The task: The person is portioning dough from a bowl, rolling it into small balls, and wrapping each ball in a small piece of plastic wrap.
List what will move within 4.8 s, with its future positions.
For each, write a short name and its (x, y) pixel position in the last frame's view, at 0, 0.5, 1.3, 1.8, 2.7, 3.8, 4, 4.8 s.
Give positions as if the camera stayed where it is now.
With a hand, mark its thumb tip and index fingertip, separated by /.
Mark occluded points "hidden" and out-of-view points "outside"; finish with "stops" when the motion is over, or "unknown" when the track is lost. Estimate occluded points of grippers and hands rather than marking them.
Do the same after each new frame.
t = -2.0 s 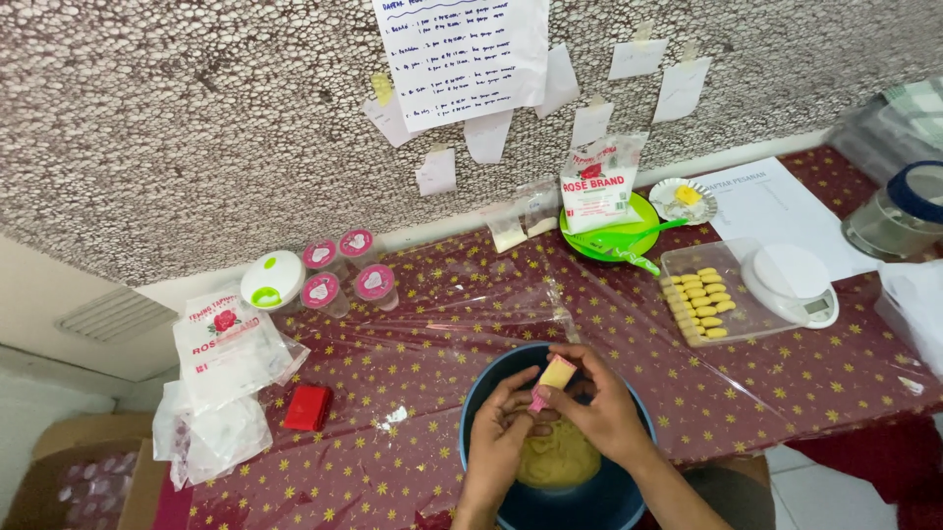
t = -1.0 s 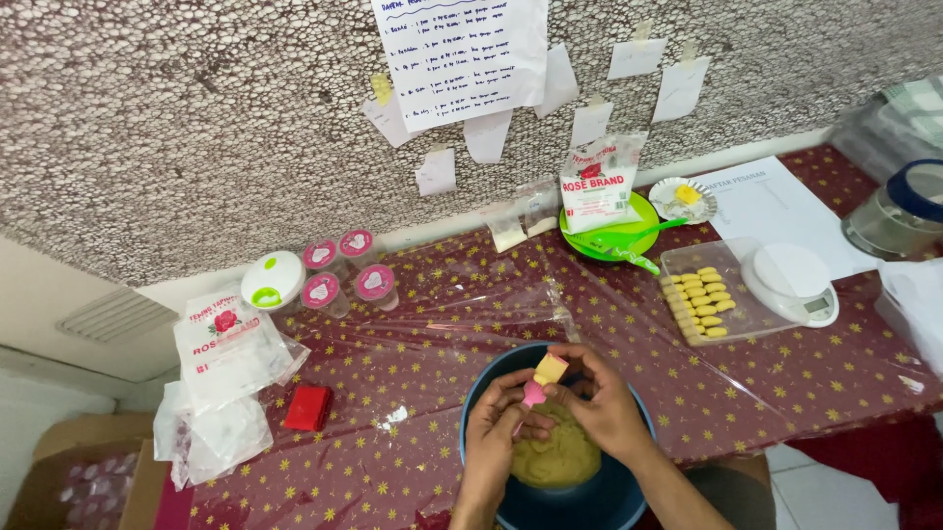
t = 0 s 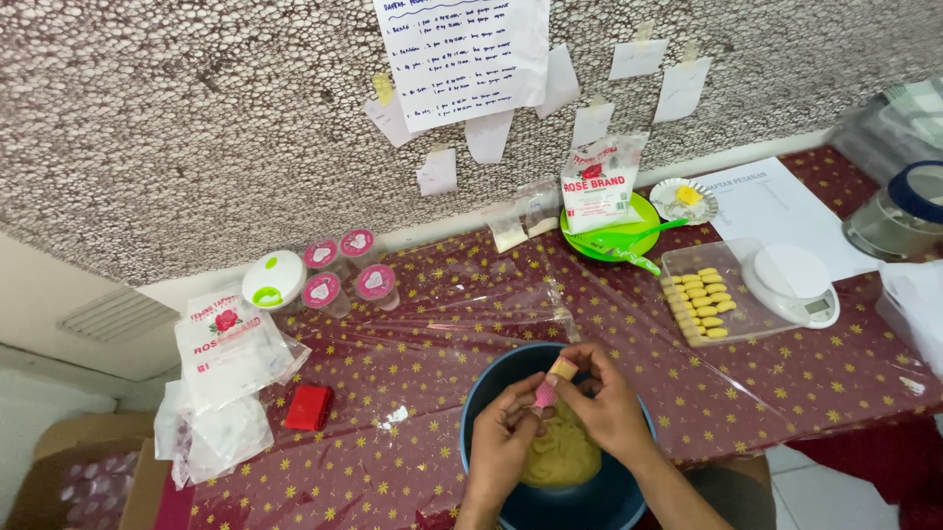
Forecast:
small yellow dough piece: (563, 370) (568, 374) (546, 368) (548, 367) (546, 367) (559, 373) (556, 376) (542, 375)
right hand: (551, 379)/(560, 359) (553, 377)/(565, 368) (550, 385)/(545, 354) (553, 382)/(545, 352) (551, 384)/(544, 354) (557, 373)/(565, 368) (554, 377)/(565, 371) (549, 388)/(538, 360)

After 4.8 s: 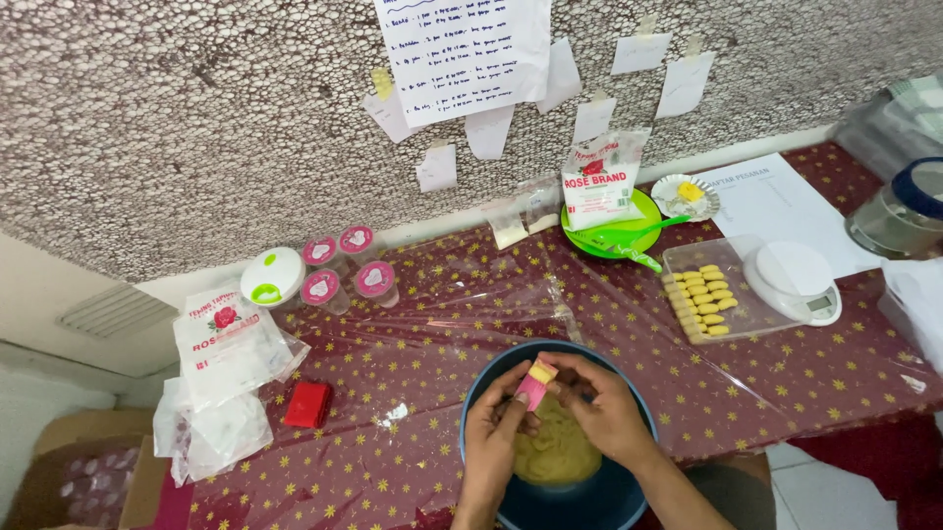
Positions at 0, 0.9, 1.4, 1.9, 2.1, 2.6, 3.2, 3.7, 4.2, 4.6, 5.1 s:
pink ridged plastic paddle: (532, 390) (536, 393) (538, 393) (532, 392) (531, 394) (534, 395) (532, 393) (540, 396) (543, 393) (539, 394) (507, 395)

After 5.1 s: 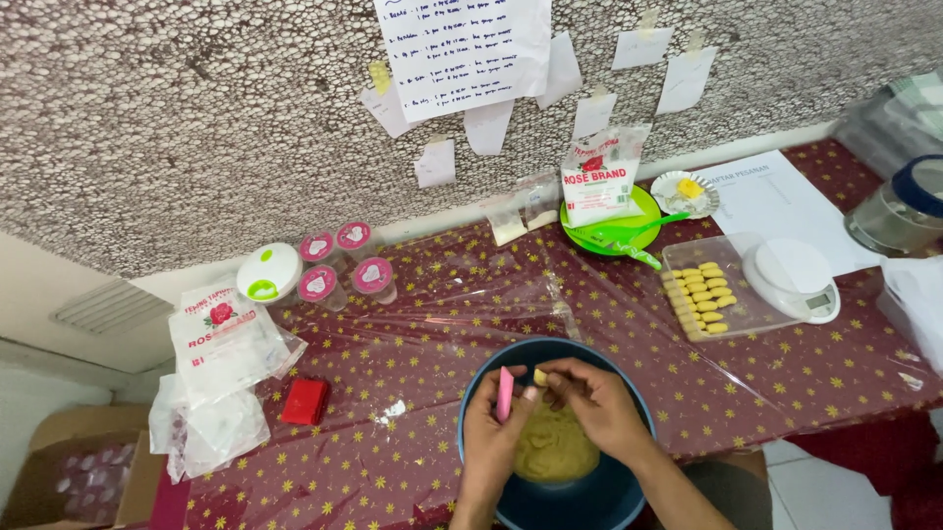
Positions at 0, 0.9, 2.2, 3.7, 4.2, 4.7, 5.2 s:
pink ridged plastic paddle: (505, 393) (498, 398) (493, 395) (496, 393) (496, 392) (496, 393) (485, 395)
small yellow dough piece: (541, 377) (540, 390) (535, 385) hidden hidden hidden (734, 307)
right hand: (551, 380)/(535, 372) (537, 398)/(527, 382) (543, 391)/(537, 374) (736, 311)/(728, 300) (749, 311)/(731, 295) (734, 315)/(731, 293) (574, 386)/(565, 372)

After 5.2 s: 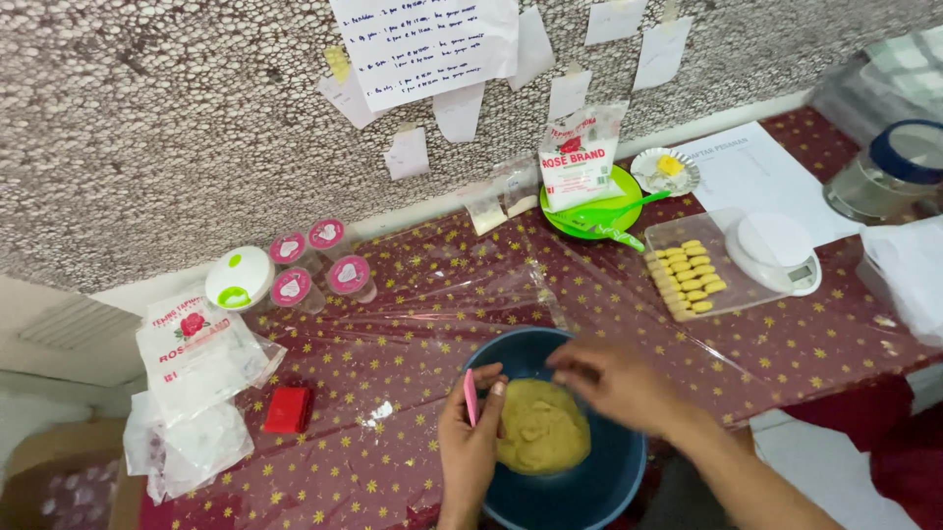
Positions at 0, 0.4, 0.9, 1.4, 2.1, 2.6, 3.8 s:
pink ridged plastic paddle: (470, 396) (479, 402) (495, 405) (510, 401) (501, 392) (497, 396) hidden
left hand: (499, 384)/(502, 371) (510, 384)/(513, 372) (515, 386)/(523, 375) (513, 394)/(521, 387) (500, 378)/(509, 363) (507, 377)/(501, 355) (527, 401)/(529, 393)
right hand: (560, 380)/(551, 366) (540, 424)/(530, 418) (546, 423)/(523, 413) (532, 431)/(517, 403) (528, 381)/(528, 373) (532, 381)/(524, 359) (527, 389)/(532, 377)

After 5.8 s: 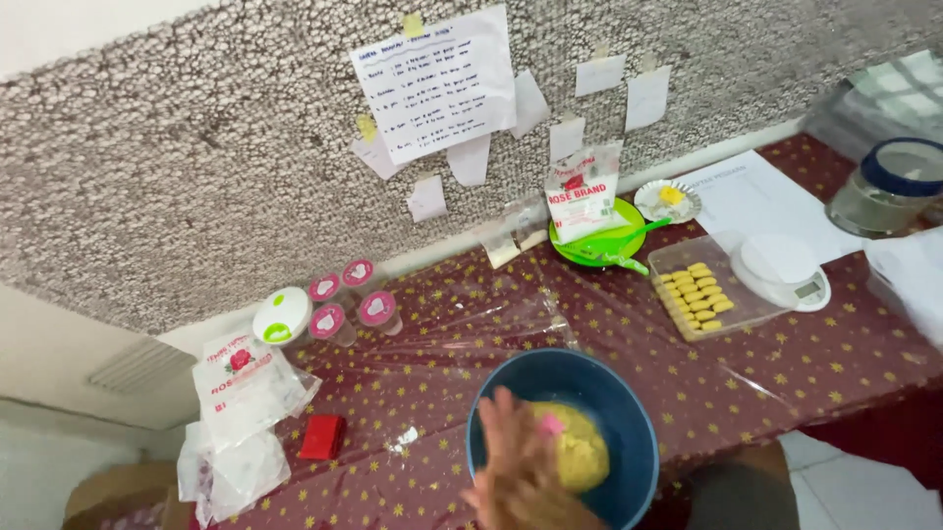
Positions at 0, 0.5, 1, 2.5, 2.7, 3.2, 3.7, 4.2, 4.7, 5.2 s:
right hand: (466, 489)/(490, 419) (764, 408)/(716, 294) outside/(725, 386) (492, 466)/(451, 403) (502, 458)/(458, 391) (535, 418)/(507, 350) (515, 521)/(466, 422) (493, 427)/(489, 359) outside/(456, 460) (536, 473)/(497, 381)

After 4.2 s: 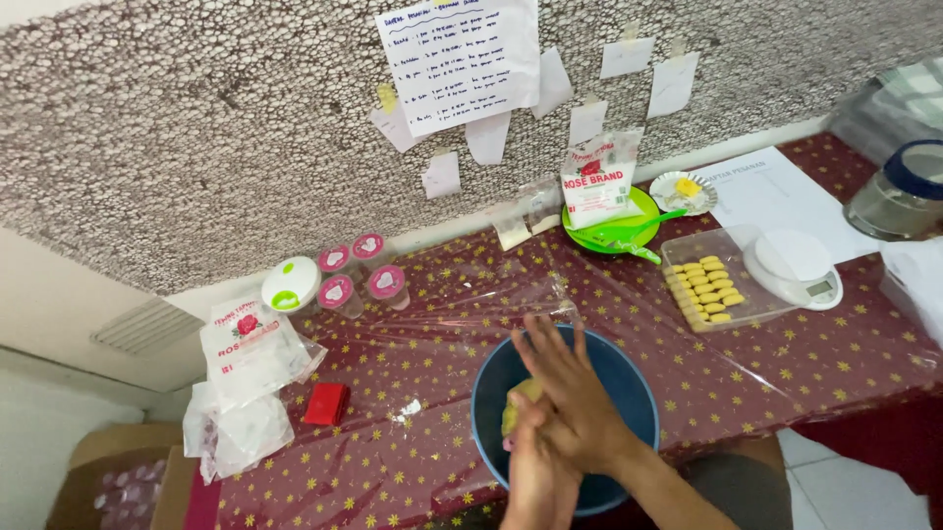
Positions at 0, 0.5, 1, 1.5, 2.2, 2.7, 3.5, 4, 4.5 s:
pink ridged plastic paddle: (508, 442) (508, 442) (508, 442) (508, 442) (508, 442) (508, 442) (545, 358) (532, 342) (550, 337)
small yellow dough ball: hidden hidden hidden hidden (535, 402) (574, 364) (563, 349) (571, 338) hidden
left hand: (516, 395)/(569, 364) (511, 386)/(549, 357) (527, 393)/(533, 353) (549, 385)/(577, 347) (505, 359)/(554, 336) (541, 395)/(532, 360) (544, 372)/(548, 367) (533, 381)/(530, 344) (528, 370)/(549, 379)
right hand: (517, 396)/(514, 331) (521, 496)/(478, 428) (560, 439)/(522, 352) (555, 428)/(517, 351) (563, 379)/(556, 357) (575, 371)/(566, 354) (562, 360)/(558, 344) (571, 353)/(568, 339) (543, 389)/(534, 373)

